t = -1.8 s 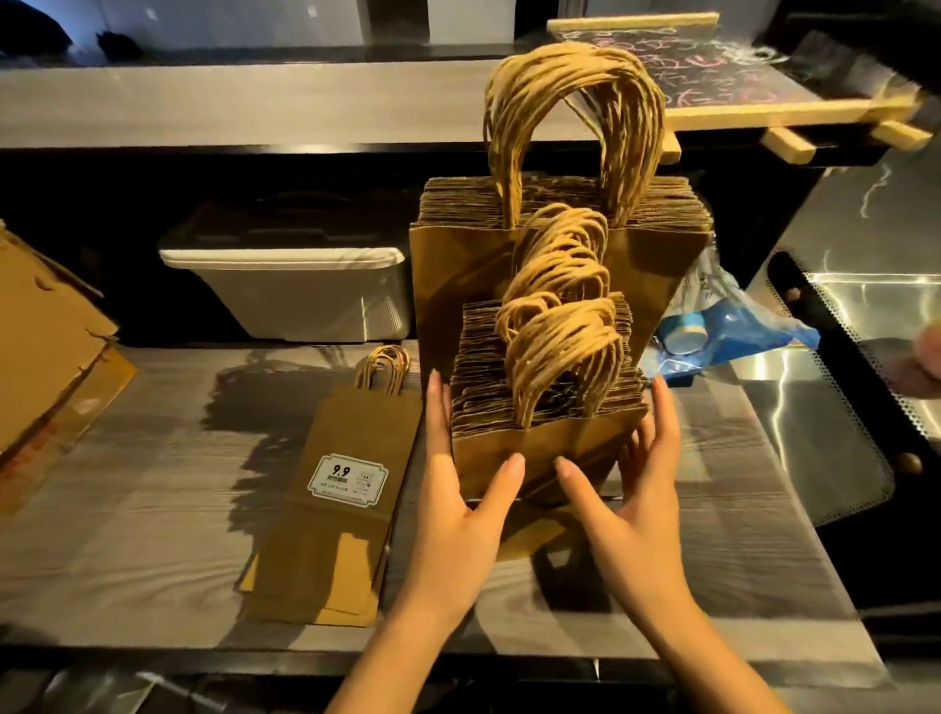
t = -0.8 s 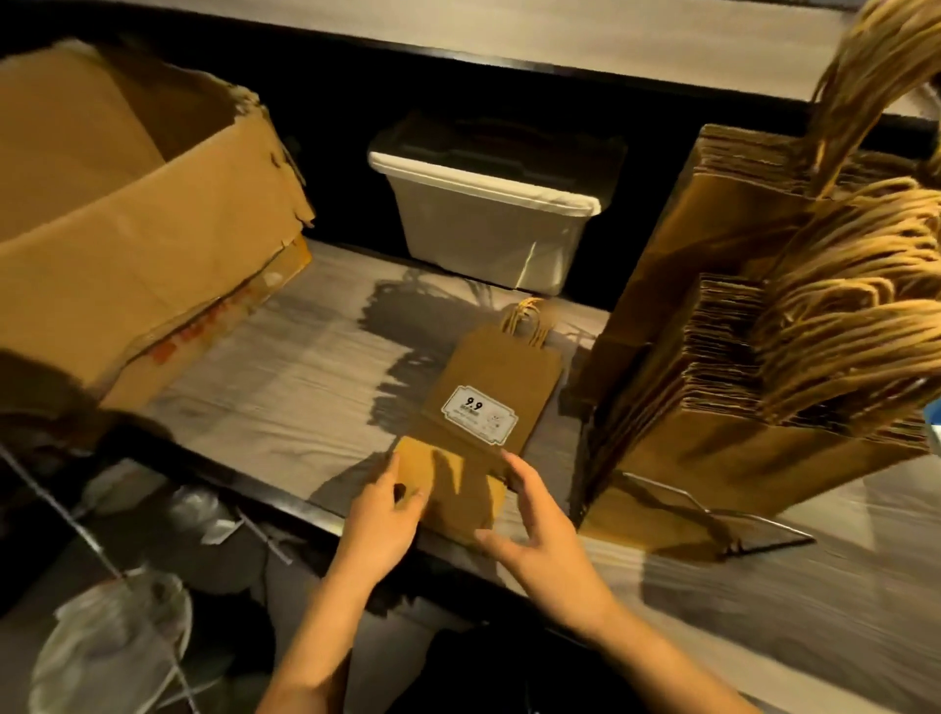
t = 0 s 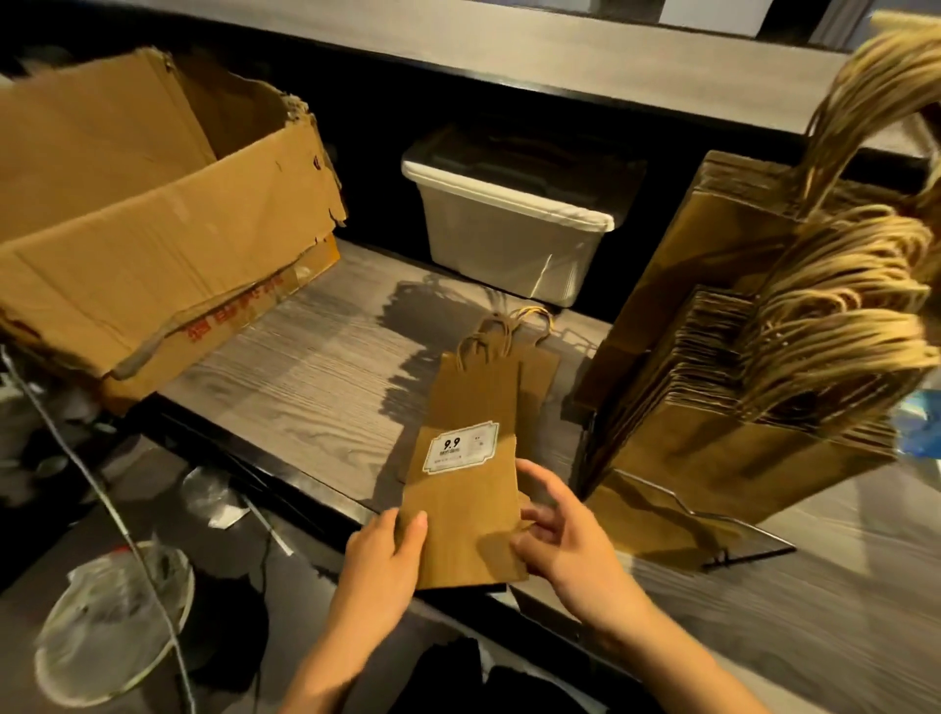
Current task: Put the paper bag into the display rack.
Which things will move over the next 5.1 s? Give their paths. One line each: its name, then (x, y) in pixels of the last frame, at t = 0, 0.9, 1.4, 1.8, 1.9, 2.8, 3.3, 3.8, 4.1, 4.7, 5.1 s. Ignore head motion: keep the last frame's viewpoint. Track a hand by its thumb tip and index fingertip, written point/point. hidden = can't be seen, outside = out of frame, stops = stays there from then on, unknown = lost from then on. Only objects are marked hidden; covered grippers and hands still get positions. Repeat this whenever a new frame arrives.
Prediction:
brown paper bag with white 9.9 label: (468, 468) (835, 357) (778, 440) (738, 472) (740, 477) (726, 506) (726, 506) (726, 506) (726, 506) (726, 506) hidden
plain brown paper bag: (532, 386) (532, 386) (532, 386) (532, 386) (532, 386) (532, 386) (490, 446) (491, 449) (501, 447) (849, 358) (811, 429)
left hand: (416, 506)/(410, 509) (668, 370)/(623, 303) (727, 421)/(659, 359) (685, 461)/(625, 408) (680, 459)/(627, 417) (625, 477)/(582, 405) (470, 471)/(424, 435) (454, 448)/(433, 442) (456, 430)/(464, 426) (680, 361)/(720, 336) (715, 405)/(663, 318)
right hand: (510, 538)/(506, 466) (822, 438)/(940, 376) (737, 488)/(907, 428) (697, 500)/(880, 466) (705, 520)/(871, 482) (652, 560)/(747, 487) (488, 534)/(523, 476) (510, 484)/(516, 441) (540, 513)/(549, 445) (787, 447)/outside (755, 467)/(897, 429)

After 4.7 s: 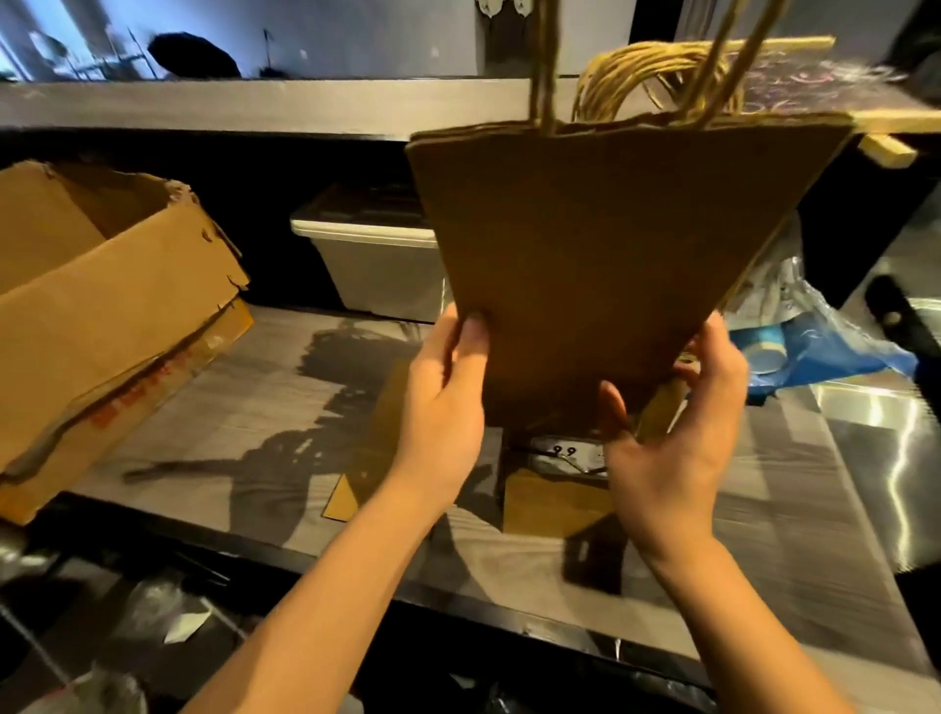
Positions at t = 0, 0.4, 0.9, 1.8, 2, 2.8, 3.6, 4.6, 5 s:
plain brown paper bag: (595, 287) (626, 361) (587, 437) (607, 442) (607, 442) (607, 442) (607, 442) hidden hidden
plain brown paper bag: (375, 442) (375, 442) (375, 442) (386, 438) (390, 451) (382, 347) (625, 261) (673, 363) (619, 396)
left hand: (480, 320)/(508, 294) (550, 360)/(504, 301) (558, 438)/(507, 393) (359, 469)/(336, 463) (344, 481)/(336, 483) (363, 432)/(353, 399) (512, 318)/(537, 307) (570, 374)/(529, 296) (543, 425)/(503, 357)
right hand: (606, 379)/(701, 302) (617, 413)/(700, 348) (570, 485)/(667, 416) (415, 502)/(428, 452) (434, 500)/(446, 466) (511, 461)/(506, 382) (623, 378)/(703, 301) (630, 428)/(707, 381) (597, 454)/(695, 378)

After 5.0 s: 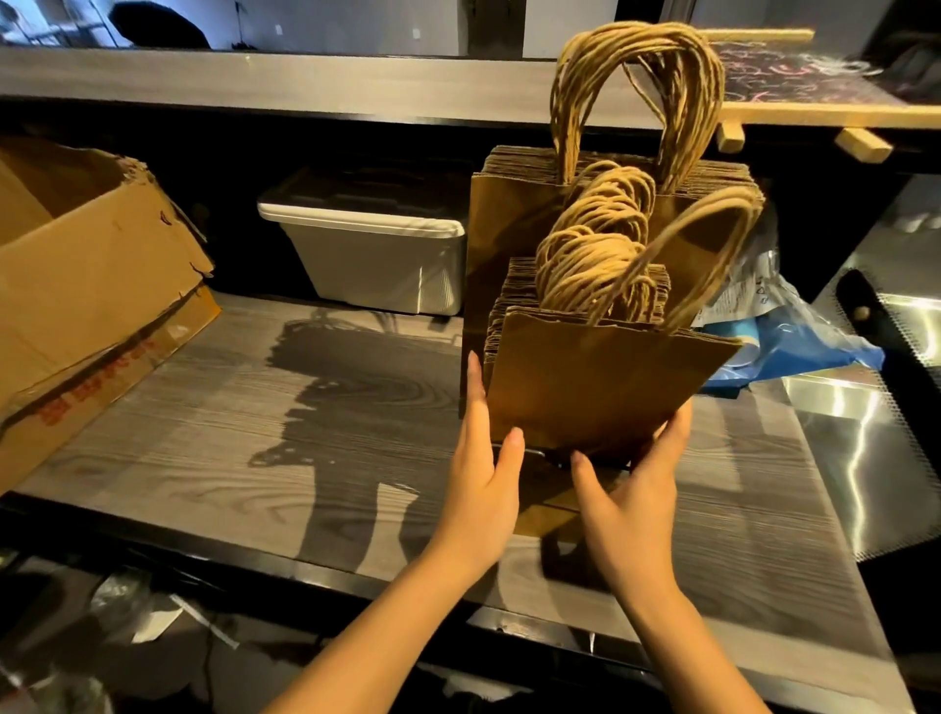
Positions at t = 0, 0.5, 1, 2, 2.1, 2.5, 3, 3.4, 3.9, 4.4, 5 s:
plain brown paper bag: (591, 395) (602, 385) (573, 438) (578, 431) (579, 435) (571, 426) (569, 433) (572, 431) (577, 419) (576, 430) (582, 432)
left hand: (519, 419)/(477, 350) (544, 422)/(488, 356) (566, 411)/(483, 313) (571, 409)/(498, 296) (571, 421)/(503, 311) (572, 418)/(485, 291) (569, 405)/(509, 354) (581, 422)/(524, 346) (584, 393)/(520, 278) (560, 407)/(511, 314) (574, 408)/(528, 320)
right hand: (573, 448)/(671, 372) (587, 429)/(691, 343) (589, 410)/(695, 323) (585, 410)/(682, 293) (587, 411)/(673, 309) (578, 417)/(676, 312) (592, 385)/(647, 297) (587, 392)/(649, 299) (592, 385)/(673, 271) (588, 400)/(662, 306) (633, 377)/(661, 312)

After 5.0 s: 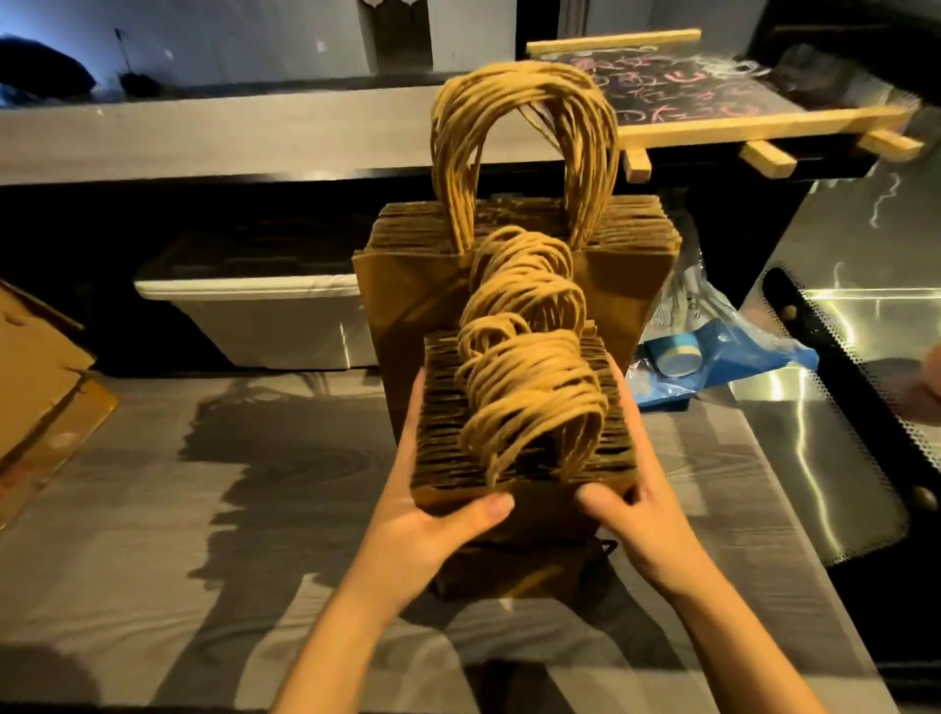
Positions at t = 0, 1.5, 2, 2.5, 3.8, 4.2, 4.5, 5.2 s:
plain brown paper bag: (526, 533) hidden hidden hidden hidden hidden (526, 485) (519, 501)
left hand: (511, 515)/(453, 393) (469, 288)/(418, 188) (456, 286)/(447, 152) (448, 302)/(414, 264) (467, 256)/(431, 162) (476, 256)/(443, 173) (475, 252)/(440, 161) (488, 444)/(430, 321)
right hand: (571, 476)/(595, 364) (572, 250)/(618, 178) (552, 292)/(550, 184) (534, 289)/(549, 205) (559, 278)/(569, 187) (583, 280)/(599, 191) (566, 274)/(600, 175) (555, 435)/(579, 304)

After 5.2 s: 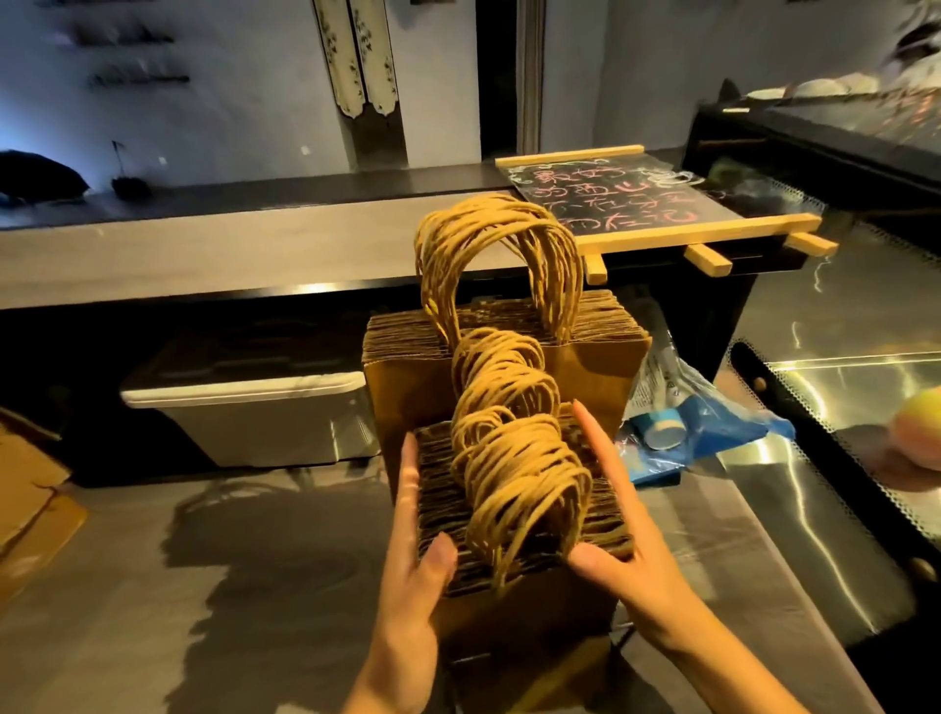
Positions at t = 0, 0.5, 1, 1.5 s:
plain brown paper bag: (529, 626) (528, 615) (526, 626) (489, 628)
left hand: (497, 577)/(426, 433) (451, 521)/(434, 425) (477, 609)/(436, 554) (476, 603)/(429, 541)
right hand: (560, 556)/(567, 409) (546, 574)/(586, 408) (517, 623)/(553, 549) (496, 622)/(578, 483)

